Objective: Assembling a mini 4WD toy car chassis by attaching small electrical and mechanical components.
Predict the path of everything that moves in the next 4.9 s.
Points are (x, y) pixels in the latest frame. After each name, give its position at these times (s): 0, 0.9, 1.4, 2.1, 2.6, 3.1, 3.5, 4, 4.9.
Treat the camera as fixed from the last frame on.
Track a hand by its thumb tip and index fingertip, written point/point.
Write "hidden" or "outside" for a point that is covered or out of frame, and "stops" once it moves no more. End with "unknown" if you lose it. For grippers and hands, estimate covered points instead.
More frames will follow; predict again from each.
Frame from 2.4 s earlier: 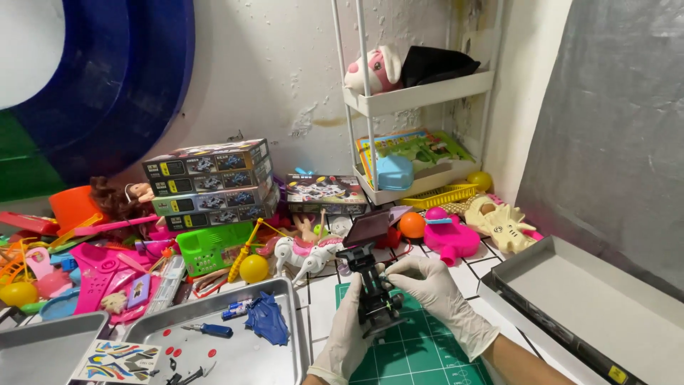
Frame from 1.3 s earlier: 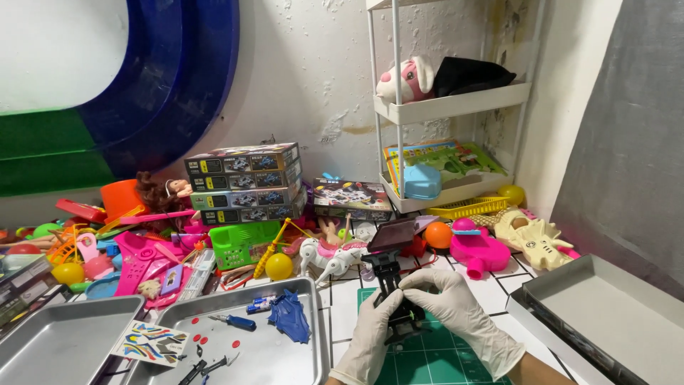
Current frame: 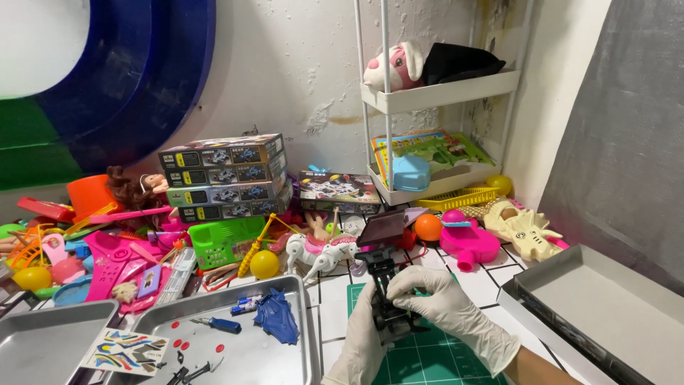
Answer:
left hand: (376, 278)/(401, 280) (392, 320)/(374, 289) (381, 293)/(399, 280) (372, 283)/(403, 283) (372, 282)/(405, 280) (383, 289)/(406, 297) (383, 285)/(412, 286) (381, 282)/(412, 285) (379, 286)/(411, 297)

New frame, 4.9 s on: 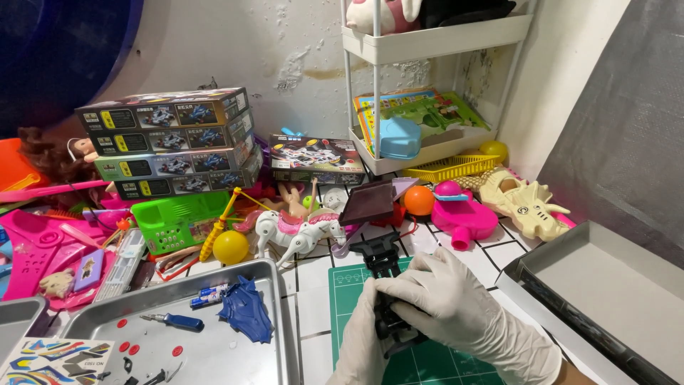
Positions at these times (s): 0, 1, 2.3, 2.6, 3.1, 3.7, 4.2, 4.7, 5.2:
black toy car chassis: (387, 294) (388, 293) (387, 292) (387, 293) (383, 286) (309, 264) (323, 264) (321, 264) (355, 271)
small metal contact piece: hidden hidden hidden hidden hidden (371, 349) (365, 343) (358, 337) (392, 289)
left hand: (368, 275)/(405, 286) (382, 276)/(406, 285) (372, 270)/(408, 282) (370, 273)/(404, 288) (364, 272)/(401, 286) (279, 255)/(311, 240) (297, 256)/(331, 246) (294, 255)/(330, 244) (329, 259)/(371, 256)
right hand: (393, 295)/(374, 281) (395, 297)/(373, 282) (399, 287)/(372, 271) (400, 288)/(370, 275) (401, 288)/(366, 278) (385, 331)/(372, 315) (374, 338)/(357, 331) (374, 336)/(360, 335) (405, 305)/(390, 277)

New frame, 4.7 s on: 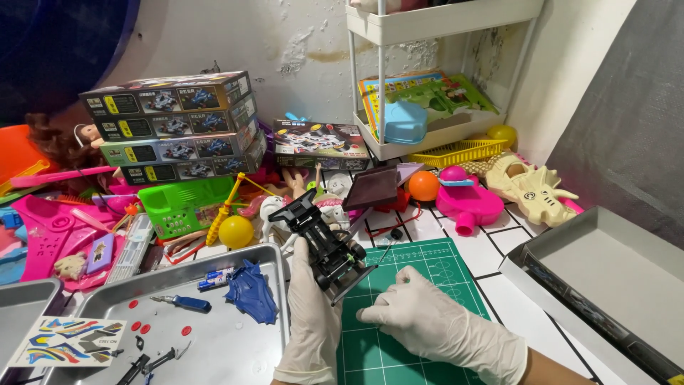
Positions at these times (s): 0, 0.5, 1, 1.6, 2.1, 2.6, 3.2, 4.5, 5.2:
black toy car chassis: (323, 247) (357, 254) (372, 262) (376, 264) (374, 263) (374, 264) (378, 265) (378, 265) (384, 266)
small metal contact piece: (360, 319) (393, 272) (404, 251) (416, 255) (401, 267) (406, 255) (397, 273) (385, 281) (388, 274)
left hand: (297, 238)/(332, 228) (331, 242)/(373, 240) (352, 238)/(394, 244) (351, 241)/(395, 249) (352, 241)/(393, 246) (349, 243)/(392, 248) (361, 245)/(399, 246) (361, 246)/(397, 249) (366, 251)/(406, 256)
right hand: (375, 318)/(362, 317) (406, 288)/(392, 261) (413, 273)/(403, 246) (414, 265)/(420, 248) (407, 266)/(403, 259) (410, 262)/(406, 254) (402, 274)/(397, 270) (391, 279)/(391, 282) (398, 273)/(396, 277)

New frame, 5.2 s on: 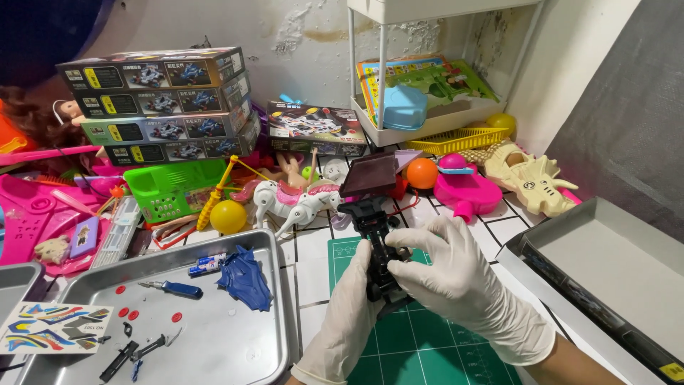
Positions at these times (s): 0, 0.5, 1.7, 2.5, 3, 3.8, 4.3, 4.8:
left hand: (362, 239)/(403, 245) (364, 239)/(403, 242) (369, 242)/(408, 246) (372, 244)/(409, 252) (368, 240)/(403, 242) (366, 242)/(390, 252) (369, 241)/(399, 242) (373, 248)/(392, 247)
right hand: (395, 262)/(393, 266) (391, 265)/(390, 266) (398, 276)/(397, 267) (402, 276)/(390, 252) (397, 274)/(390, 243) (415, 273)/(385, 252) (393, 275)/(387, 271) (404, 279)/(401, 279)

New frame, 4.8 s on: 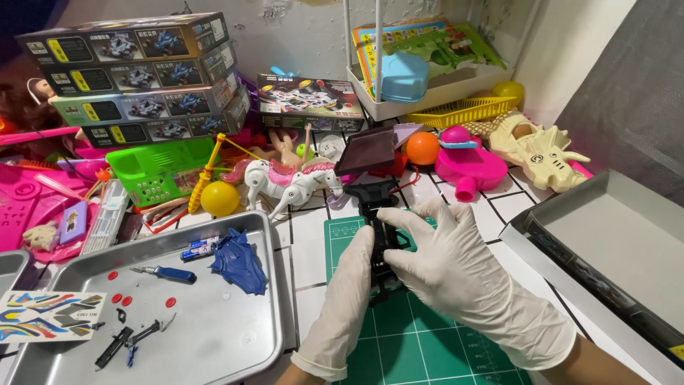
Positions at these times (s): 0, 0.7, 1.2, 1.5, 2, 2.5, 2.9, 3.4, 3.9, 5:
left hand: (367, 229)/(388, 227) (362, 226)/(389, 221) (351, 224)/(389, 221) (352, 221)/(389, 224) (354, 220)/(383, 231) (360, 222)/(400, 228) (364, 221)/(402, 229) (373, 231)/(396, 225) (371, 229)/(397, 225) (364, 230)/(395, 221)
right hand: (400, 260)/(397, 261) (397, 246)/(395, 248) (400, 232)/(396, 234) (394, 239)/(395, 240) (387, 249)/(390, 251) (389, 258)/(397, 254) (394, 258)/(388, 229) (406, 246)/(387, 233) (410, 252)/(385, 242) (412, 254)/(378, 245)

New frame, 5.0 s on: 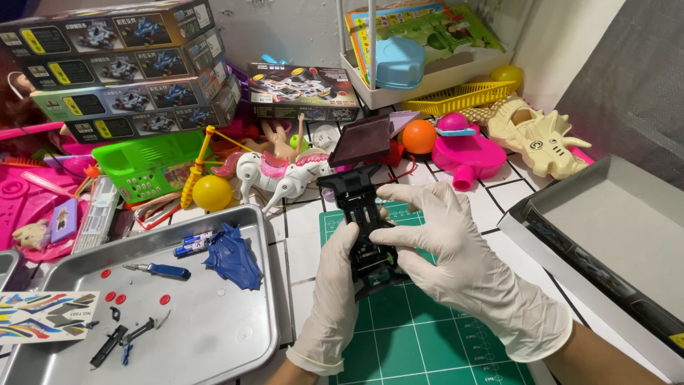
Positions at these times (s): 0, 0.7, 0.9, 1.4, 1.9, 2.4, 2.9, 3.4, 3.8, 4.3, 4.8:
black toy car chassis: (366, 229) (365, 229) (364, 229) (365, 229) (370, 230) (374, 231) (376, 232) stops
left hand: (356, 222)/(388, 212) (353, 224)/(385, 211) (354, 223)/(385, 211) (353, 224)/(387, 212) (360, 228)/(385, 216) (364, 230)/(388, 218) (371, 232)/(389, 209) (386, 259)/(396, 232) (386, 260)/(388, 223) (388, 260)/(388, 218) (389, 264)/(388, 229)
right hand: (405, 246)/(370, 238) (413, 244)/(372, 232) (411, 245)/(372, 235) (407, 245)/(372, 237) (383, 248)/(376, 238) (385, 249)/(380, 240) (385, 244)/(383, 237) (391, 245)/(386, 242) (392, 243)/(387, 239) (390, 242)/(386, 232) (391, 245)/(389, 242)

